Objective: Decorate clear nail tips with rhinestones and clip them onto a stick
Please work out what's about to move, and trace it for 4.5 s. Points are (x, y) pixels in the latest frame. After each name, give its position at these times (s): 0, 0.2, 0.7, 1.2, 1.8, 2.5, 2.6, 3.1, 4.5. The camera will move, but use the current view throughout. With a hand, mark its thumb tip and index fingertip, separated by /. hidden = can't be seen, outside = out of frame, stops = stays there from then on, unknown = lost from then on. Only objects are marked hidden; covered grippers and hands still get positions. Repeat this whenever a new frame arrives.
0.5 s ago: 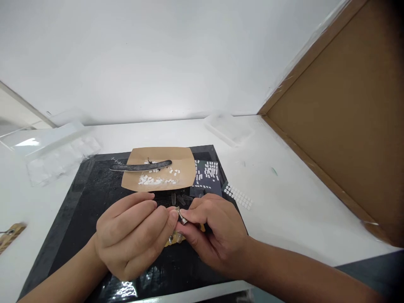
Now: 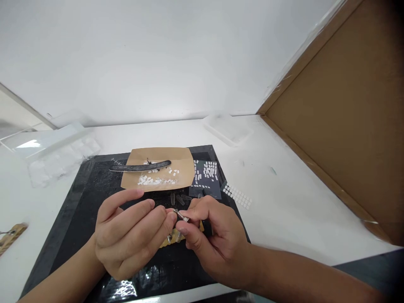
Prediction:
small metal nail tip holder: (182, 216) (183, 215) (188, 206) (188, 192) (183, 189) (185, 197) (191, 206) (199, 229) (198, 224)
left hand: (163, 222)/(172, 223) (161, 218)/(168, 217) (157, 196)/(159, 194) (162, 186)/(153, 194) (159, 187)/(162, 187) (155, 193)/(174, 180) (167, 210)/(178, 200) (182, 263)/(180, 228) (179, 257)/(182, 230)
right hand: (180, 223)/(189, 229) (181, 221)/(190, 226) (188, 212)/(189, 213) (194, 184)/(188, 199) (181, 190)/(182, 188) (185, 208)/(191, 199) (193, 217)/(197, 208) (200, 240)/(201, 230) (201, 236)/(202, 224)

